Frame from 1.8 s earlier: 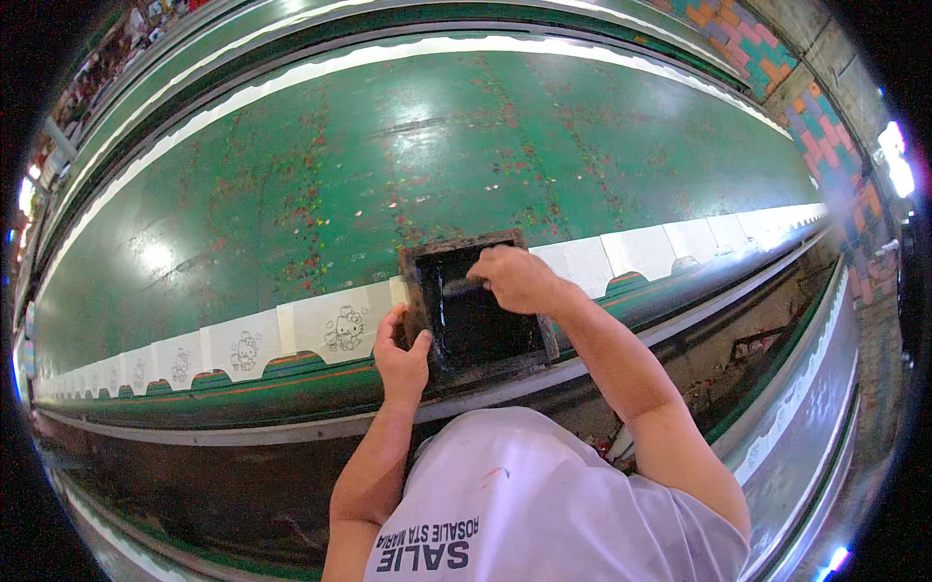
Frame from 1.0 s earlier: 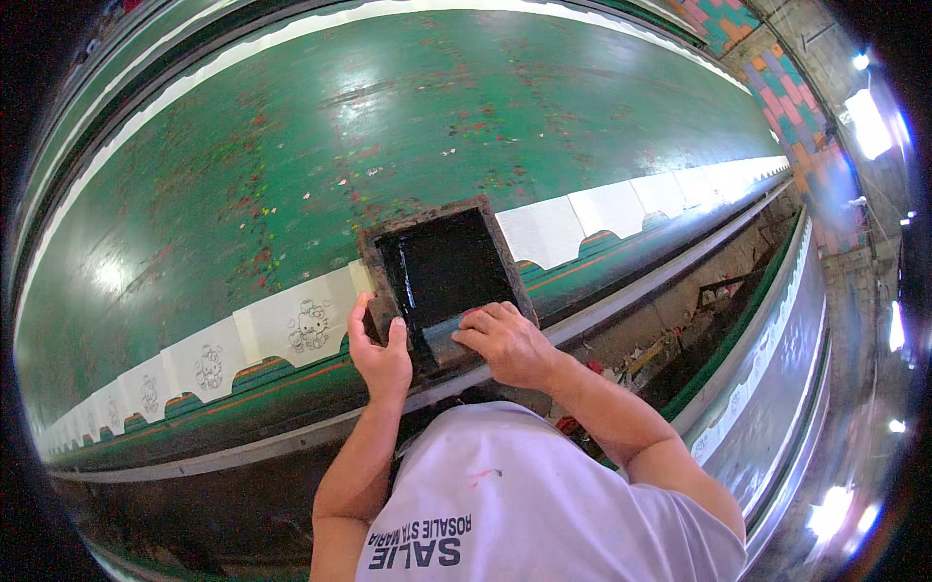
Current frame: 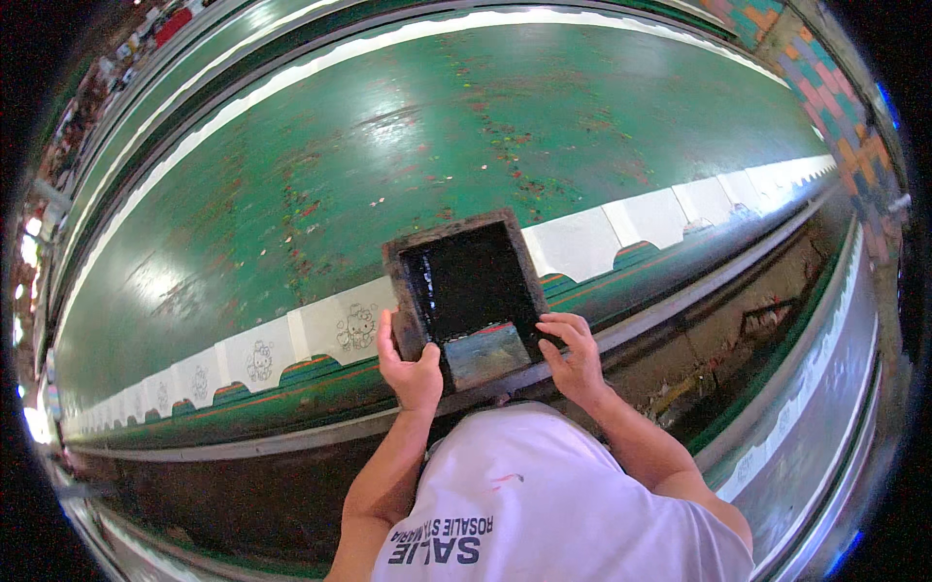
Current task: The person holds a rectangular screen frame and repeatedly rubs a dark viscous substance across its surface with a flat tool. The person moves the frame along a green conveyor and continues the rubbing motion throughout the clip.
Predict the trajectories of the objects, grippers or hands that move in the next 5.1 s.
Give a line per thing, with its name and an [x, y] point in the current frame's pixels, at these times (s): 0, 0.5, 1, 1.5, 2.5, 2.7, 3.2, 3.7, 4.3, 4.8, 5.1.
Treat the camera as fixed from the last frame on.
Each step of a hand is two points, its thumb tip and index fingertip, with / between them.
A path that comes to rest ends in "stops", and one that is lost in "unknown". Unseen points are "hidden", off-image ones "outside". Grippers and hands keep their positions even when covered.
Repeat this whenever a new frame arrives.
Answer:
wooden screen printing frame: [469, 301] [484, 295] [488, 294] [483, 295] [508, 283] [551, 266] [590, 255] [582, 256] [584, 260] [586, 257] [593, 250]
flat squeegee: [485, 355] [490, 352] [480, 282] [477, 283] [525, 339] [567, 323] [610, 303] [590, 273] [582, 255] [601, 306] [609, 304]
left hand: [427, 346]/[386, 310] [443, 338]/[403, 304] [441, 328]/[410, 299] [440, 330]/[411, 302] [463, 331]/[420, 293] [508, 316]/[466, 278] [547, 302]/[508, 268] [543, 288]/[512, 265] [547, 289]/[519, 266] [549, 293]/[513, 263] [551, 296]/[513, 259]
right hand: [540, 345]/[541, 324] [507, 371]/[490, 351] [498, 278]/[484, 273] [500, 288]/[478, 281] [575, 327]/[577, 306] [610, 316]/[613, 295] [626, 327]/[625, 305] [612, 272]/[596, 265] [602, 265]/[585, 255] [617, 323]/[603, 308] [641, 298]/[643, 277]

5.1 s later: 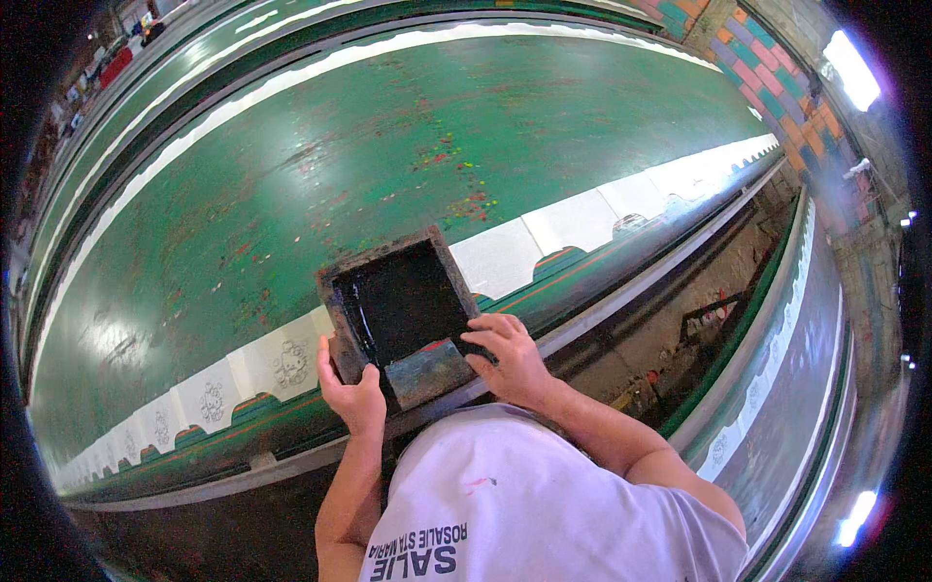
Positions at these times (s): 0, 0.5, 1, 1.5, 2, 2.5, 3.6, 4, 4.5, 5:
wooden screen printing frame: [405, 316] [496, 275] [500, 271] [504, 275] [503, 273] [507, 269] [589, 230] stops
flat squeegee: [428, 372] [518, 326] [521, 321] [485, 236] [510, 300] [521, 324] [612, 272] [597, 260] [574, 209] [606, 268]
left hand: [368, 367]/[323, 334] [460, 324]/[415, 295] [463, 315]/[423, 288] [460, 310]/[430, 290] [459, 311]/[430, 290] [467, 317]/[426, 288] [560, 273]/[524, 245] [555, 265]/[523, 244] stops
right hand: [467, 362]/[465, 339] [561, 314]/[560, 293] [542, 333]/[522, 319] [505, 232]/[488, 229] [530, 309]/[513, 298] [543, 342]/[531, 317] [630, 289]/[624, 273] [614, 256]/[601, 250] [593, 209]/[576, 204] [625, 277]/[609, 264]

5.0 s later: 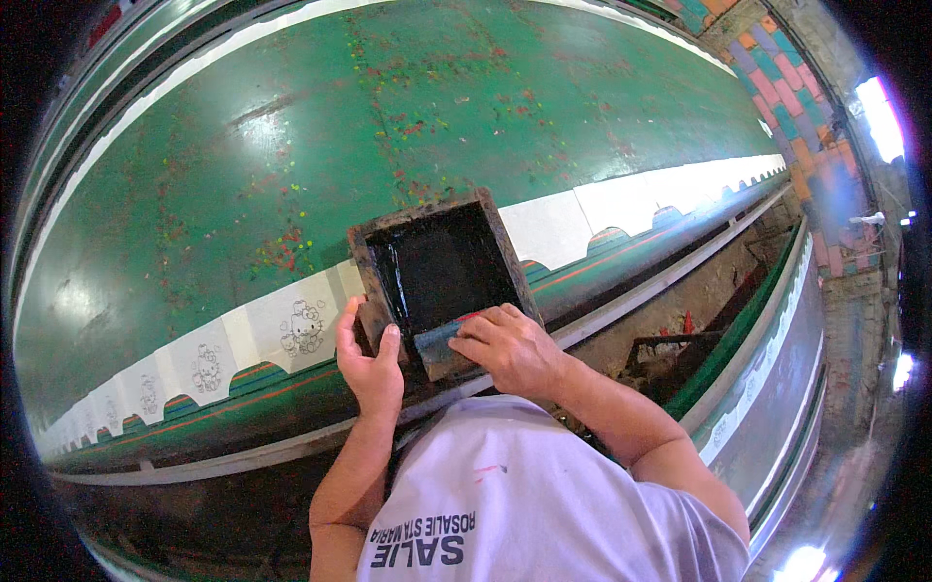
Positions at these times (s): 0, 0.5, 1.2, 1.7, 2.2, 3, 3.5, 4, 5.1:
wooden screen printing frame: [444, 282] [446, 282] [553, 241] [552, 238] [555, 246] [556, 242] [566, 235] [628, 216] [623, 221]
flat squeegee: [453, 345] [463, 352] [570, 301] [571, 297] [543, 198] [569, 296] [583, 295] [639, 263] [615, 181]
left hand: [393, 328]/[356, 299] [394, 337]/[348, 296] [511, 288]/[470, 250] [516, 283]/[476, 248] [513, 278]/[479, 252] [517, 283]/[480, 252] [528, 288]/[484, 248] [597, 252]/[567, 217] [591, 239]/[568, 217]
right hand: [482, 360]/[457, 341] [523, 328]/[523, 305] [614, 291]/[616, 271] [595, 304]/[576, 291] [567, 200]/[550, 194] [591, 312]/[574, 294] [628, 281]/[628, 262] [669, 261]/[671, 244] [629, 183]/[617, 175]

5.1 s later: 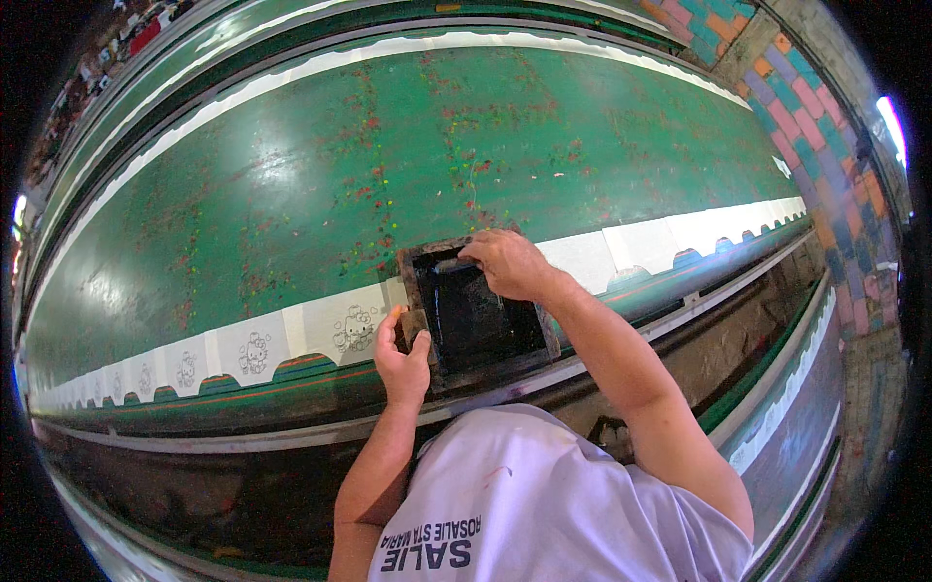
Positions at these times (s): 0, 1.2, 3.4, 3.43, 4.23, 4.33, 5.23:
wooden screen printing frame: [478, 310] [474, 305] [576, 283] [576, 284] [582, 275] [587, 273] [654, 256]
flat squeegee: [462, 263] [484, 364] [579, 295] [579, 299] [592, 327] [599, 325] [669, 294]
left hand: [423, 332]/[400, 307] [429, 348]/[392, 309] [537, 309]/[516, 284] [537, 308]/[516, 283] [542, 318]/[508, 281] [550, 317]/[516, 279] [622, 288]/[594, 258]
right hand: [483, 265]/[467, 256] [528, 356]/[531, 333] [598, 303]/[583, 292] [599, 307]/[584, 296] [636, 317]/[638, 298] [642, 317]/[643, 299] [680, 316]/[680, 296]

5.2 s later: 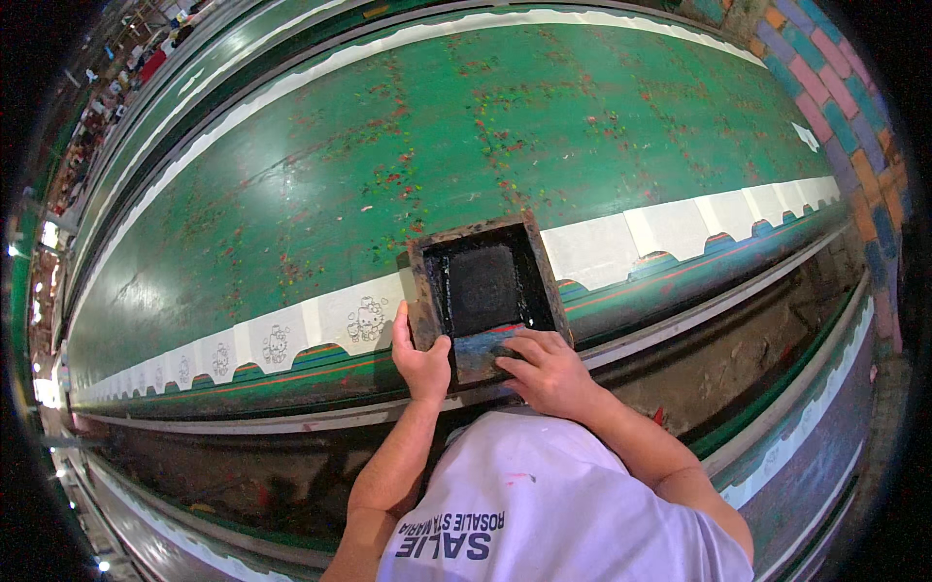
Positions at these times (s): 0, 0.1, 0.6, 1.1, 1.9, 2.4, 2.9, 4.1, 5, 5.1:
wooden screen printing frame: [488, 297] [490, 296] [491, 298] [493, 297] [487, 297] [490, 298] [536, 279] [596, 267] stops
flat squeegee: [489, 354] [489, 354] [482, 307] [471, 295] [483, 306] [492, 354] [545, 340] [594, 257] [609, 313] [611, 317]
left hand: [441, 337]/[404, 302] [441, 335]/[405, 302] [437, 324]/[416, 299] [443, 327]/[421, 302] [438, 330]/[416, 302] [447, 334]/[412, 300] [488, 322]/[450, 282] [550, 291]/[524, 265] stops
right hand: [512, 382]/[504, 359] [507, 380]/[494, 357] [497, 297]/[483, 297] [473, 286]/[465, 288] [514, 315]/[489, 301] [515, 382]/[500, 357] [597, 338]/[600, 314] [622, 256]/[603, 249] [629, 328]/[615, 313] [627, 336]/[616, 317]

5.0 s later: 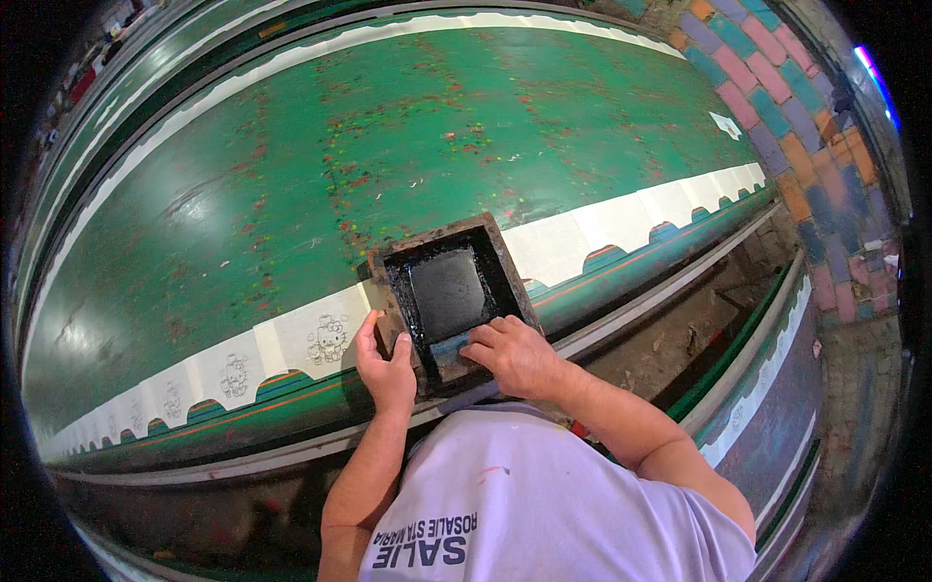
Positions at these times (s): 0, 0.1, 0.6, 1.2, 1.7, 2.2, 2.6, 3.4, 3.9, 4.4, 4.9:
wooden screen printing frame: [453, 300] [454, 299] [475, 286] [553, 261] [547, 260] [554, 263] [552, 262] [562, 255] [620, 234] stops
flat squeegee: [465, 354] [466, 358] [495, 346] [573, 311] [566, 301] [539, 221] [551, 268] [575, 308] [634, 279] [640, 273] [606, 201]
left hand: [404, 337]/[373, 311] [408, 338]/[370, 312] [435, 338]/[390, 302] [512, 308]/[472, 274] [513, 298]/[476, 274] [514, 293]/[483, 271] [514, 295]/[484, 272] [523, 305]/[483, 270] [590, 276]/[559, 243] [594, 271]/[562, 241] [591, 263]/[562, 242]
right hand: [490, 367]/[471, 353] [488, 376]/[471, 358] [547, 331]/[547, 310] [612, 304]/[612, 286] [588, 304]/[573, 296] [562, 223]/[545, 215] [572, 275]/[561, 266] [617, 289]/[617, 271] [665, 265]/[666, 251] [652, 287]/[643, 273] [624, 210]/[612, 201]

